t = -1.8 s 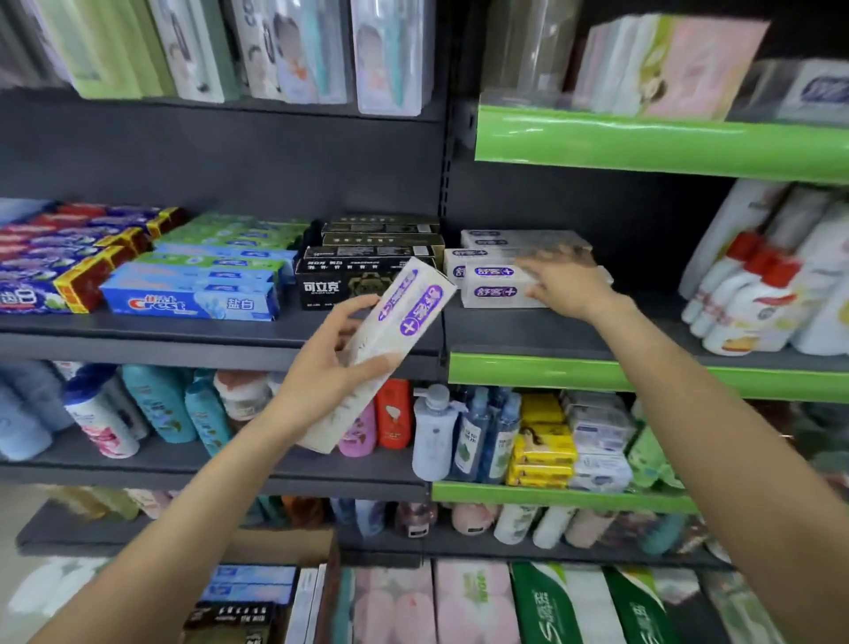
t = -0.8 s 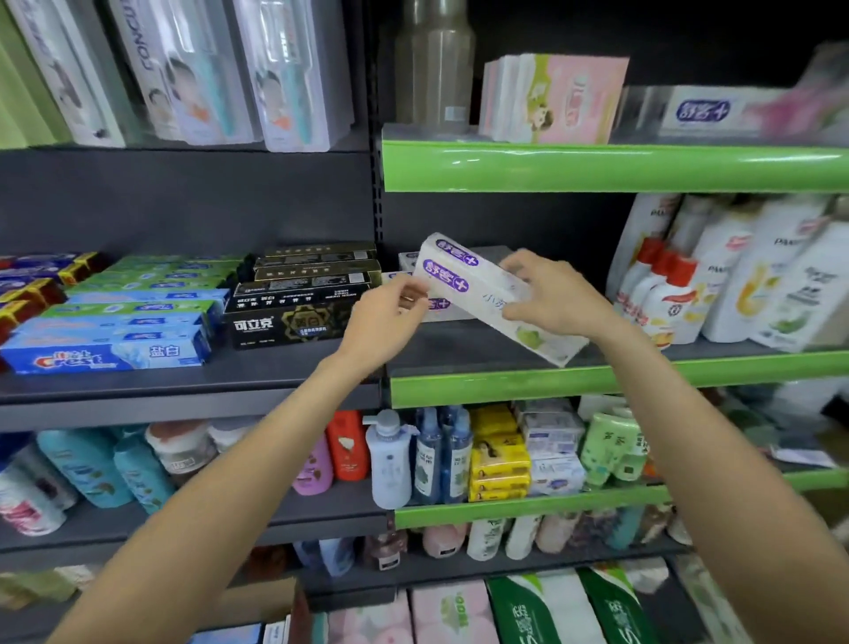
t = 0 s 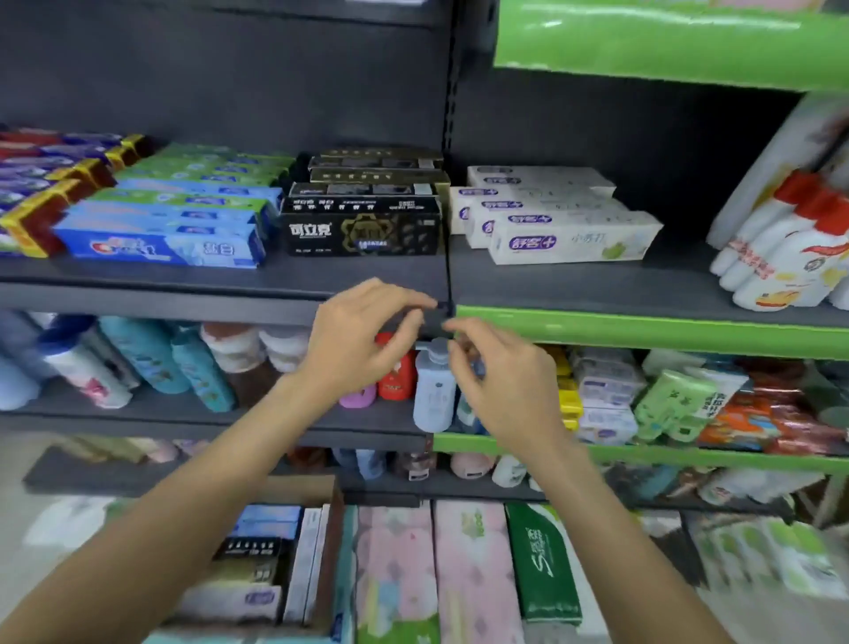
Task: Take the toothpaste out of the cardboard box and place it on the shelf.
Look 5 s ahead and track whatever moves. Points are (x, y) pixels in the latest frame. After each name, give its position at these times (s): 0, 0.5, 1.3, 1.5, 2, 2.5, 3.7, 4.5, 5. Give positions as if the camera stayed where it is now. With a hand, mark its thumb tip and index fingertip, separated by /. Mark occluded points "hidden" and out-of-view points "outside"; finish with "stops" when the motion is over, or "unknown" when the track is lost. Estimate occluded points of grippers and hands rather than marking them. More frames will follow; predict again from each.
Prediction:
white and blue Lengsuanling toothpaste box: (302, 564) (302, 564) (302, 564) (302, 564) (284, 565) (185, 527) (257, 480) (188, 421) outside
white and blue Lengsuanling toothpaste box: (318, 564) (318, 564) (318, 564) (312, 559) (304, 562) (211, 536) (393, 461) (339, 438) outside
left hand: (419, 304)/(430, 299) (199, 532)/(207, 522) (234, 574)/(250, 536) (231, 572)/(251, 536) (236, 575)/(251, 536) (223, 521)/(222, 487) (315, 466)/(326, 443) (234, 397)/(222, 364) outside
right hand: (456, 339)/(444, 324) (261, 548)/(265, 527) (282, 572)/(324, 524) (291, 572)/(311, 525) (286, 581)/(306, 515) (191, 551)/(242, 486) (424, 419)/(447, 423) (325, 359)/(342, 355) outside

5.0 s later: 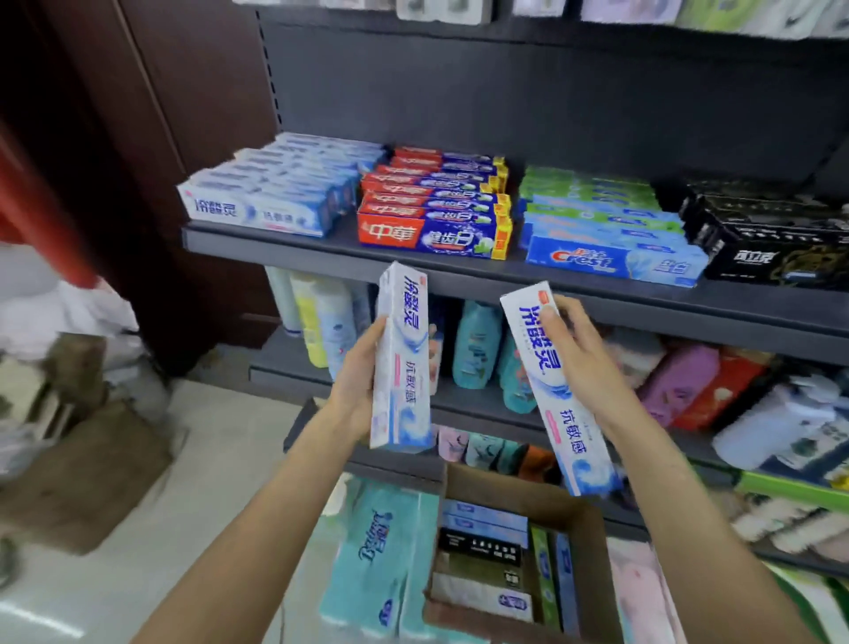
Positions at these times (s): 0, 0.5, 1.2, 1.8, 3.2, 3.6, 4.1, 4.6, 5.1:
white and blue Lengsuanling toothpaste box: (402, 359) (249, 326) (173, 136) (225, 106) (335, 133) stops
white and blue Lengsuanling toothpaste box: (560, 389) (361, 249) (350, 108) (338, 116) stops
green Crest toothpaste box: (544, 575) (544, 575) (544, 575) (544, 575) (544, 575) (544, 575) (544, 575) (537, 573) (533, 522)
blue Crest toothpaste box: (566, 582) (566, 582) (566, 582) (566, 582) (566, 582) (566, 582) (566, 582) (554, 569) (555, 534)
left hand: (385, 320)/(423, 327) (271, 314)/(271, 290) (173, 131)/(180, 84) (219, 72)/(224, 83) (401, 290)/(409, 296) (489, 515)/(495, 505) (496, 574)/(495, 529) (490, 578)/(492, 531) (556, 541)/(541, 502)
right hand: (532, 302)/(529, 302) (317, 217)/(321, 177) (321, 114)/(297, 85) (246, 118)/(261, 115) (439, 307)/(436, 304) (590, 554)/(579, 549) (543, 573)/(548, 544) (536, 562)/(564, 535) (543, 505)/(560, 490)

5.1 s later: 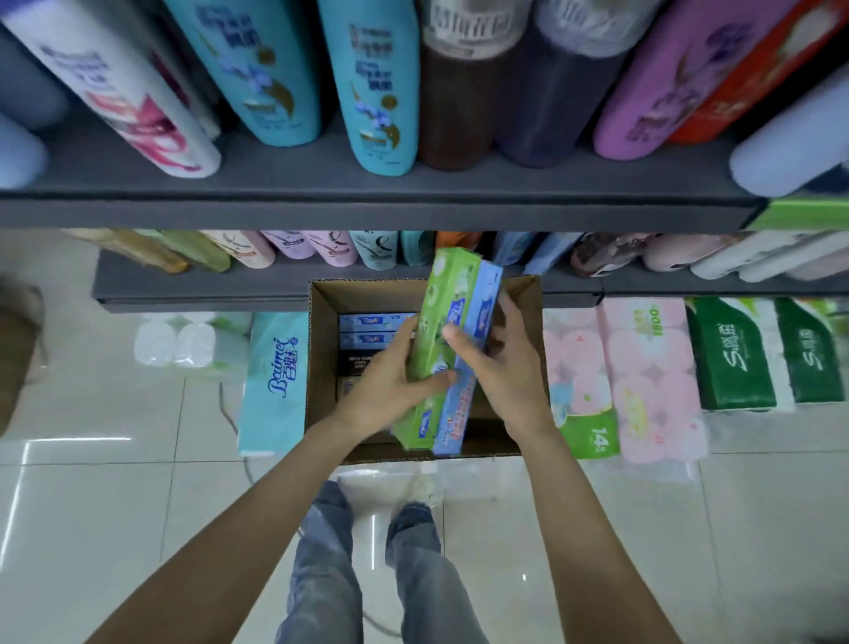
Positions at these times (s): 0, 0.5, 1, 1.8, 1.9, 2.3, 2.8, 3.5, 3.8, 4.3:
green Crest toothpaste box: (435, 348) (336, 380) (218, 369) hidden hidden hidden hidden hidden hidden hidden
left hand: (463, 376)/(445, 318) (359, 418)/(391, 350) (162, 335)/(262, 357) unknown
right hand: (444, 327)/(474, 294) (468, 356)/(465, 310) (512, 324)/(417, 287) unknown

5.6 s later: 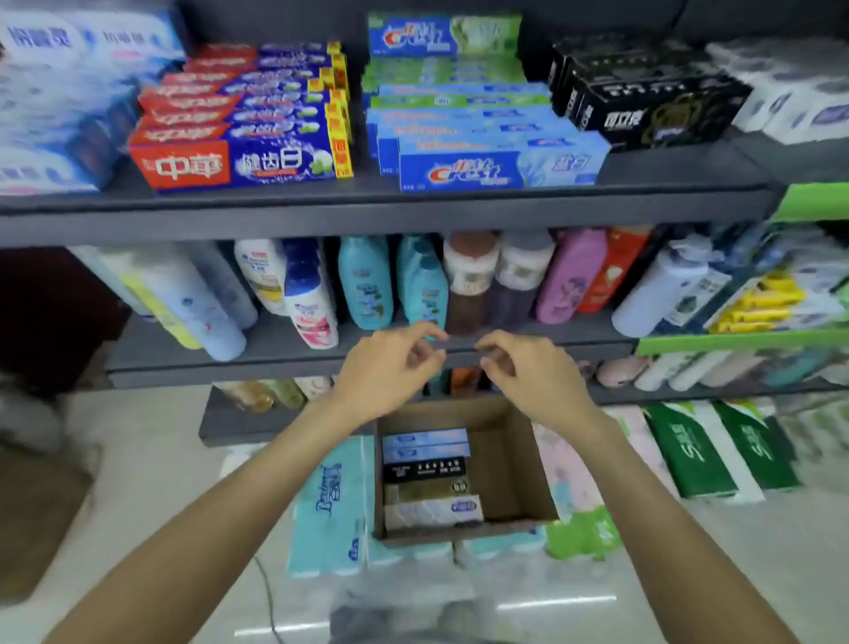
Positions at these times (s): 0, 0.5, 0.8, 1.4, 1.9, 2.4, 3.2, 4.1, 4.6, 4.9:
gold toothpaste box: (427, 489) (427, 489) (427, 489) (459, 446) (468, 434) (571, 402) (697, 127) (699, 102) stops
black toothpaste box: (424, 469) (424, 469) (424, 469) (438, 430) (439, 422) (481, 397) (626, 159) (711, 121) (674, 149) (674, 149)
left hand: (443, 348)/(449, 337) (425, 493)/(428, 467) (430, 504)/(426, 448) (461, 466)/(435, 426) (478, 424)/(446, 402) (515, 402)/(481, 372) (744, 116)/(677, 108) (576, 175)/(538, 155) (632, 193)/(618, 174) (551, 369)/(542, 357)
right hand: (483, 357)/(476, 345) (472, 491)/(464, 469) (463, 491)/(441, 450) (475, 448)/(489, 417) (465, 446)/(473, 415) (556, 419)/(564, 385) (720, 141)/(705, 84) (797, 136)/(789, 60) (746, 205)/(728, 186) (594, 386)/(575, 388)

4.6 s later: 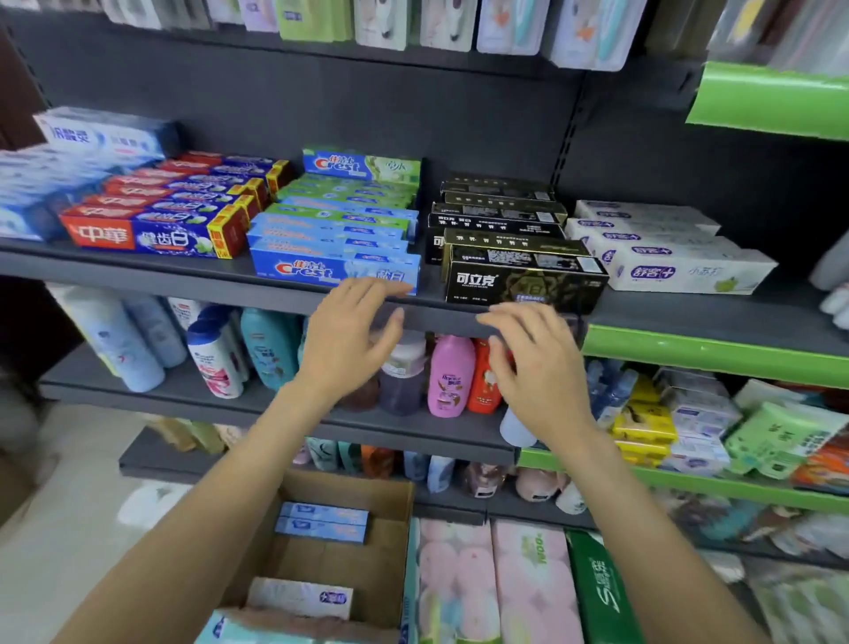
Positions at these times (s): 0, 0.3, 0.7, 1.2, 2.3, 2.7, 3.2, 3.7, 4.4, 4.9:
blue Crest toothpaste box: (325, 514) (325, 514) (325, 514) (317, 518) (266, 515) (243, 493) (193, 392) (202, 217) (225, 135) (338, 188)
blue Crest toothpaste box: (321, 530) (321, 530) (321, 530) (326, 541) (313, 501) (346, 499) (345, 399) (345, 176) (344, 166) (344, 166)
left hand: (396, 306)/(401, 290) (349, 448)/(361, 437) (305, 545)/(319, 524) (310, 541)/(324, 507) (271, 464)/(307, 485) (262, 481)/(270, 485) (202, 372)/(210, 365) (171, 185)/(214, 203) (204, 113)/(230, 112) (275, 221)/(285, 214)
right hand: (498, 332)/(487, 314) (400, 476)/(389, 475) (345, 560)/(339, 544) (347, 537)/(349, 536) (255, 532)/(294, 485) (296, 519)/(318, 477) (309, 411)/(319, 375) (344, 188)/(341, 149) (215, 166)/(217, 115) (370, 187)/(355, 176)

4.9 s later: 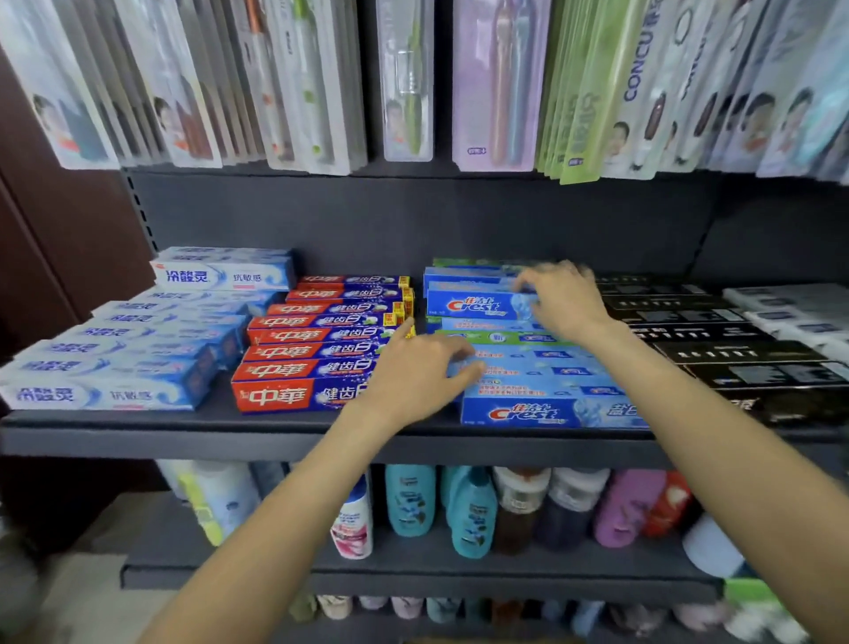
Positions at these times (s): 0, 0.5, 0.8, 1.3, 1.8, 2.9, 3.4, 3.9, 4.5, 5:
left hand: (486, 358)/(474, 344) (555, 510)/(555, 506) outside outside outside outside outside outside outside outside
right hand: (540, 301)/(516, 290) (605, 563)/(585, 547) outside outside outside outside outside outside outside outside

